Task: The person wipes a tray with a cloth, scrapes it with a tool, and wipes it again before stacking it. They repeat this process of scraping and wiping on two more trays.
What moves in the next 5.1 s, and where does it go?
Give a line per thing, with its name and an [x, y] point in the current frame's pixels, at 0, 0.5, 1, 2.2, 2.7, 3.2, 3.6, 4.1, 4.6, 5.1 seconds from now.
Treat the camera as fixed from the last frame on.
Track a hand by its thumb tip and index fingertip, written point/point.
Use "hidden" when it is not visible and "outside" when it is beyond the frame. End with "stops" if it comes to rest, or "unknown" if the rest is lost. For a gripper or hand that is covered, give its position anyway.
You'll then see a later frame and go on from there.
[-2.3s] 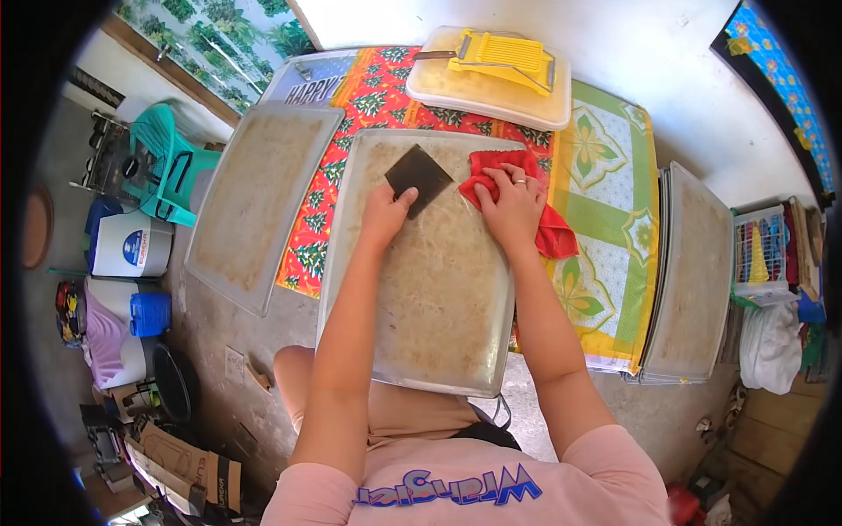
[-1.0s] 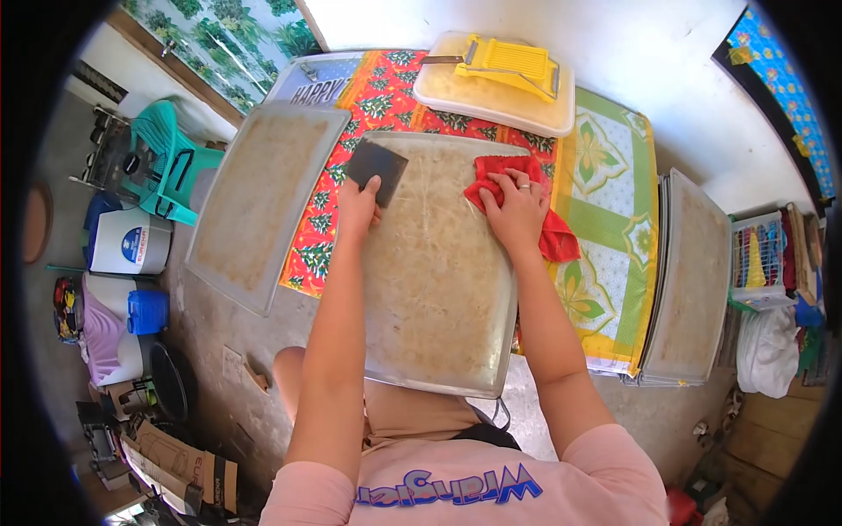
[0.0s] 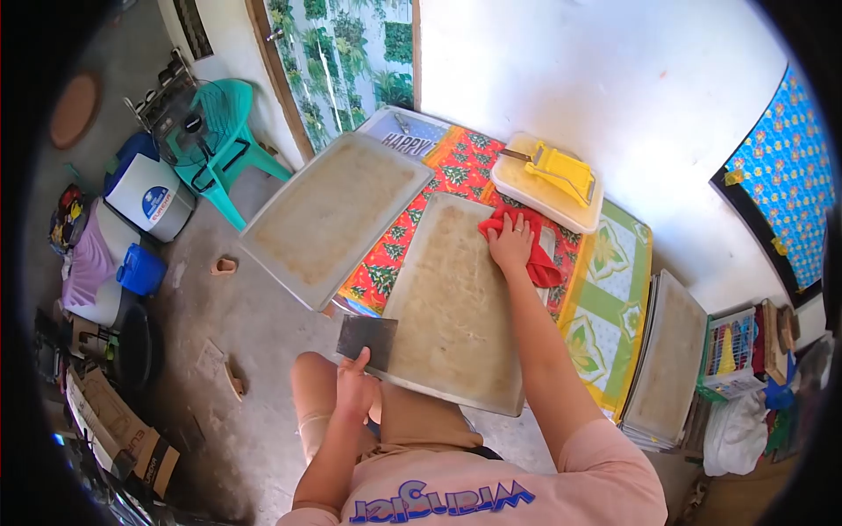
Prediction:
black flat scraper: [367, 341] [361, 339] [356, 339] [366, 349] [376, 363] [384, 373] [398, 339] [396, 335] [396, 334] [413, 342]
red cloth: [521, 245] [455, 225] [431, 353] [439, 337] [441, 262] [448, 246] [470, 246] [539, 292] [531, 452] [549, 311]
left hand: [366, 349]/[365, 335] [360, 348]/[364, 335] [356, 348]/[360, 339] [363, 353]/[363, 344] [372, 370]/[374, 361] [381, 379]/[384, 374] [397, 345]/[398, 341] [396, 343]/[396, 342] [397, 341]/[396, 343] [407, 354]/[408, 351]
right hand: [490, 230]/[508, 214] [417, 227]/[424, 205] [405, 378]/[391, 360] [404, 329]/[396, 310] [409, 243]/[410, 226] [423, 225]/[427, 209] [450, 225]/[456, 209] [536, 277]/[552, 264] [528, 440]/[528, 427] [539, 289]/[548, 273]

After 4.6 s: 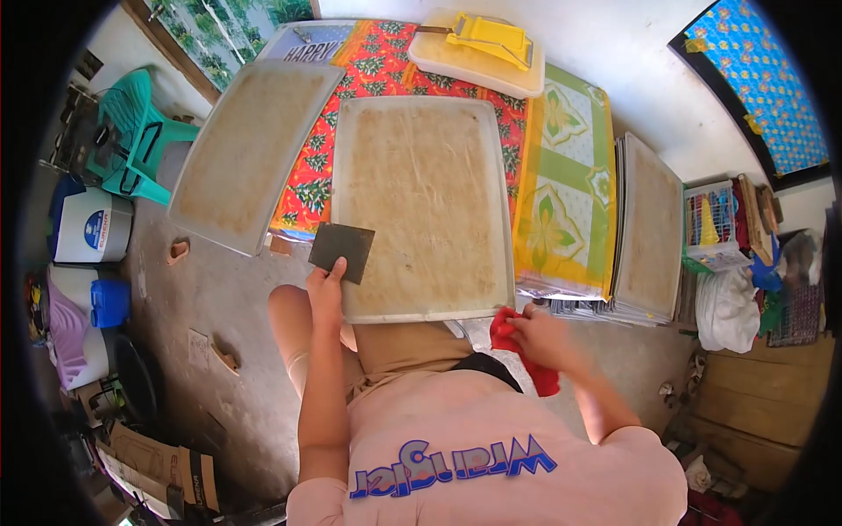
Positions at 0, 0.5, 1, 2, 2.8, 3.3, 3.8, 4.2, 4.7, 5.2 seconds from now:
black flat scraper: [341, 251] [360, 254] [395, 244] [373, 249] [376, 263] [377, 261] [375, 260] [376, 263] [331, 246] [304, 207]
red cloth: [521, 348] [506, 186] [502, 183] stops
left hand: [343, 259]/[344, 261] [357, 270]/[357, 266] [390, 257]/[388, 256] [368, 263]/[367, 259] [368, 276]/[369, 266] [369, 275]/[365, 271] [369, 275]/[365, 271] [365, 276]/[364, 267] [329, 258]/[330, 262] [304, 219]/[302, 228]
right hand: [515, 336]/[512, 320] [488, 163]/[495, 143] [481, 163]/[491, 144] stops

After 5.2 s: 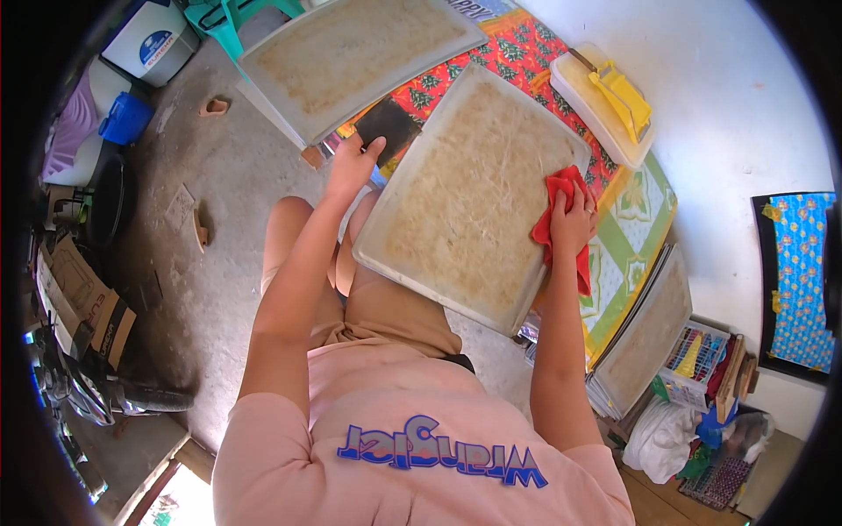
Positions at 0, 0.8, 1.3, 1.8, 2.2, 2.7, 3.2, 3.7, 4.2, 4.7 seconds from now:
black flat scraper: [387, 130] [395, 126] [448, 181] [456, 119] [439, 117] [447, 120] [450, 109] [441, 110] [452, 114] [456, 120]
left hand: [381, 140]/[371, 148] [387, 140]/[381, 139] [426, 209]/[427, 193] [379, 241]/[357, 205] [376, 258]/[384, 253] stops
right hand: [560, 193]/[576, 183] [564, 192]/[589, 182] [445, 191]/[467, 170] [481, 115]/[481, 97] [442, 115]/[472, 95] [448, 122]/[469, 93] [426, 116]/[469, 90] [417, 125]/[458, 90] [427, 127]/[468, 94] [432, 133]/[471, 100]

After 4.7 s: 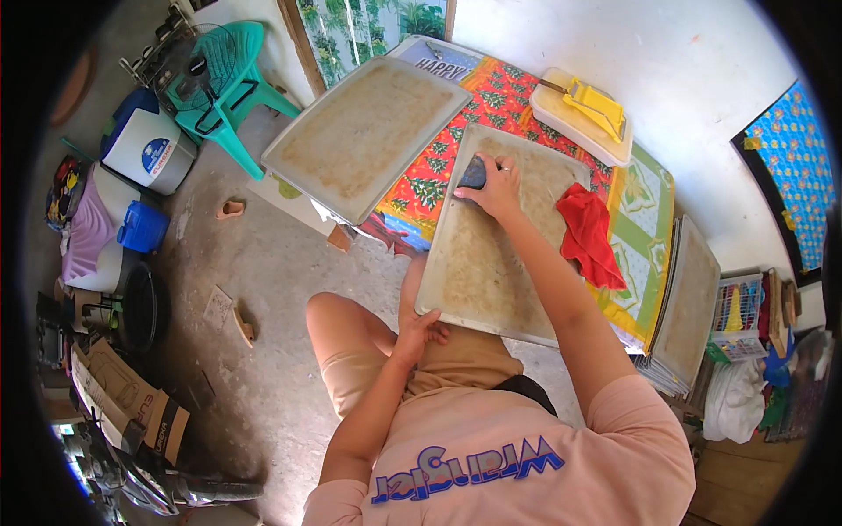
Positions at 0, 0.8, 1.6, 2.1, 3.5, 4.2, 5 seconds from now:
metal baking tray: [505, 231] [504, 228] [502, 230] [497, 232] [505, 226] [525, 229] [523, 225]
black flat scraper: [472, 175] [455, 172] [448, 180] [468, 164] [432, 180] [607, 190] [609, 193]
red cloth: [588, 234] [588, 234] [588, 234] [588, 234] [588, 234] [588, 234] [547, 188]
left hand: [436, 310]/[439, 303] [437, 310]/[442, 306] [437, 309]/[442, 309] [438, 310]/[442, 306] [438, 310]/[440, 305] [422, 317]/[418, 305] [421, 314]/[416, 293]
right hand: [457, 192]/[479, 155] [441, 184]/[467, 150] [441, 196]/[453, 156] [451, 175]/[484, 149] [415, 188]/[452, 160] [614, 200]/[631, 197] [543, 171]/[550, 162]

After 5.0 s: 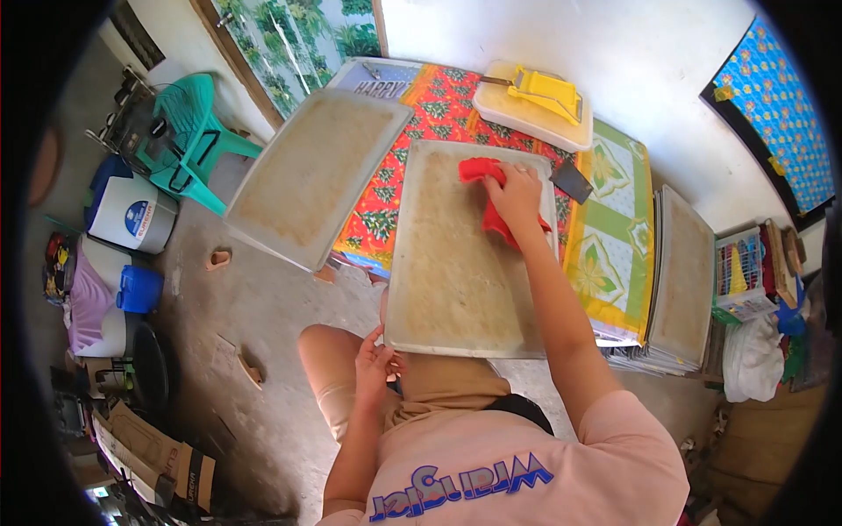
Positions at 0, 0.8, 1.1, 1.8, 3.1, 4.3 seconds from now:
metal baking tray: [471, 246] [468, 240] [468, 254] [466, 260] [481, 230] [490, 237]
red cloth: [497, 197] [423, 293] [455, 338] [510, 331] [442, 178] [529, 304]
left hand: [391, 348]/[385, 327] [395, 349]/[390, 330] [392, 347]/[386, 332] [346, 342]/[348, 331] [397, 288]/[377, 280] [395, 286]/[372, 276]
right hand: [491, 179]/[498, 167] [401, 310]/[387, 286] [448, 354]/[428, 344] [529, 337]/[511, 315] [414, 171]/[417, 154] [512, 308]/[512, 286]

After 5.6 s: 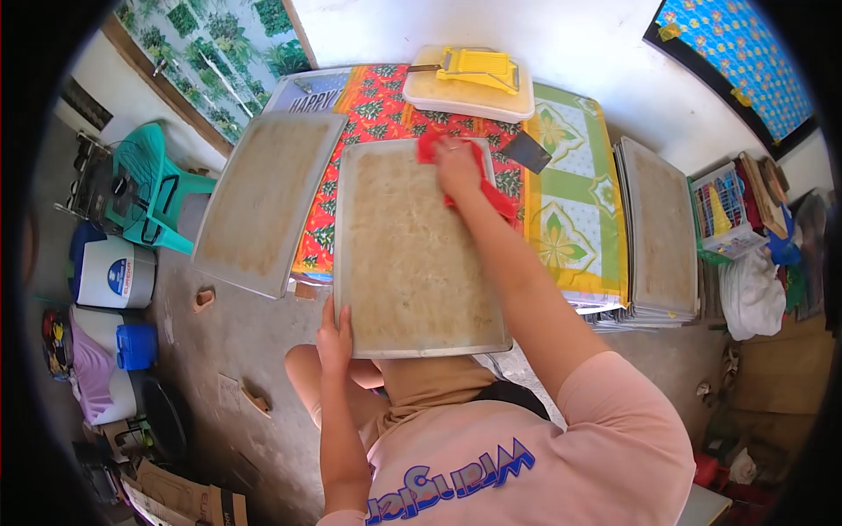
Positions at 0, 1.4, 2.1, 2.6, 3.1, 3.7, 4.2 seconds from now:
metal baking tray: [418, 243] [375, 221] [380, 213] [374, 219] [369, 233] stops
red cloth: [460, 171] [464, 305] [430, 269] [384, 287] [529, 243] [532, 234] [532, 234]
left hand: [345, 308]/[329, 293] [273, 226]/[247, 215] [328, 270]/[298, 245] [333, 331]/[311, 320] [309, 336]/[294, 322] [295, 363]/[294, 359] [299, 355]/[296, 350]
right hand: [441, 158]/[437, 145] [419, 315]/[412, 307] [425, 251]/[427, 228] [381, 313]/[359, 297] [525, 203]/[522, 188] [519, 151]/[554, 143] [509, 159]/[538, 143]

